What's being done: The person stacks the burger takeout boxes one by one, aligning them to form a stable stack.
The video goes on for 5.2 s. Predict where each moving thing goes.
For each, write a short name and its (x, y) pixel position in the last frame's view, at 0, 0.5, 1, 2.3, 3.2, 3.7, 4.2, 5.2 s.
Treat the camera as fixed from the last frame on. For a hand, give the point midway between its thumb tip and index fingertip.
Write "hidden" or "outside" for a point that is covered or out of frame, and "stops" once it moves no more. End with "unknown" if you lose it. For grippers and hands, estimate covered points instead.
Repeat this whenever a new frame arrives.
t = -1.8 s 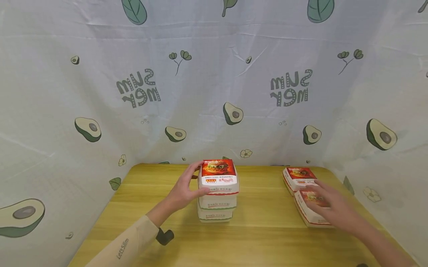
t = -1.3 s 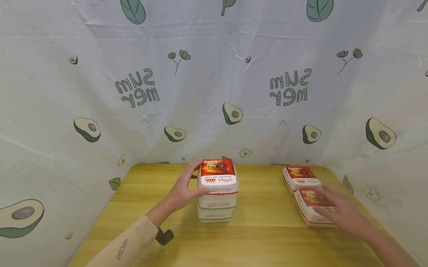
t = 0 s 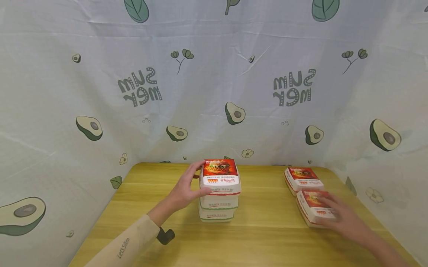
red and white burger box: (316, 208) (318, 208) (320, 208) (313, 202) (299, 189) (290, 178) (285, 169) (259, 155)
right hand: (325, 210) (327, 211) (330, 211) (322, 206) (311, 193) (303, 184) (299, 175) (272, 161)

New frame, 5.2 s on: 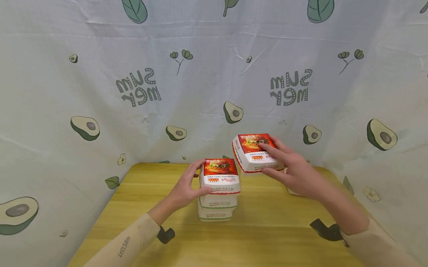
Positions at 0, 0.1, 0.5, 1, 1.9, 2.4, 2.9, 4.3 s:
red and white burger box: (256, 154) (253, 153) (236, 153) (222, 155) (217, 159) stops
left hand: (217, 175) (217, 175) (218, 174) (216, 174) (214, 172) (213, 173) (212, 171) (209, 161)
right hand: (269, 159) (264, 159) (247, 159) (231, 160) (224, 163) stops

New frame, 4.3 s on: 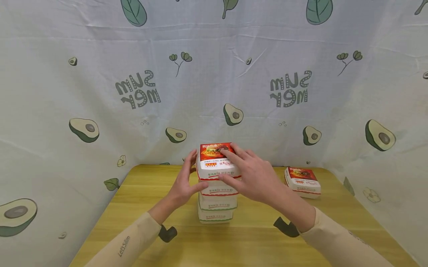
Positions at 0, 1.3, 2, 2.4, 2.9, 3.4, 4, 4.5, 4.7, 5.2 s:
right hand: (227, 165) (245, 150) (276, 154) (292, 160) (305, 170) (310, 178) (311, 183) stops

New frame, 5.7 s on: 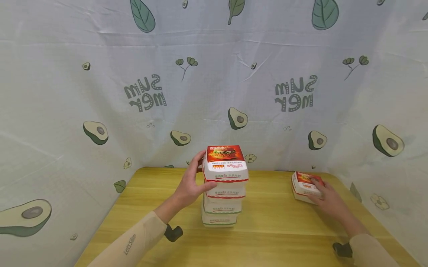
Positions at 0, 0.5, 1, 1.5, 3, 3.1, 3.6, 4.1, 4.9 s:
red and white burger box: (309, 188) (309, 188) (309, 188) (300, 178) (282, 159) (281, 157) (273, 151) (268, 144) (261, 137)

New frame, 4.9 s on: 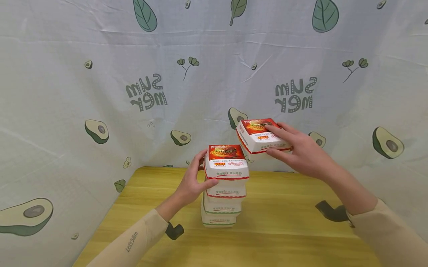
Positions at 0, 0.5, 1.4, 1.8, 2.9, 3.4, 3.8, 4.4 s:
red and white burger box: (262, 137) (254, 135) (231, 137) (226, 139) (226, 142) (224, 143) stops
right hand: (276, 140) (267, 137) (242, 138) (236, 141) stops

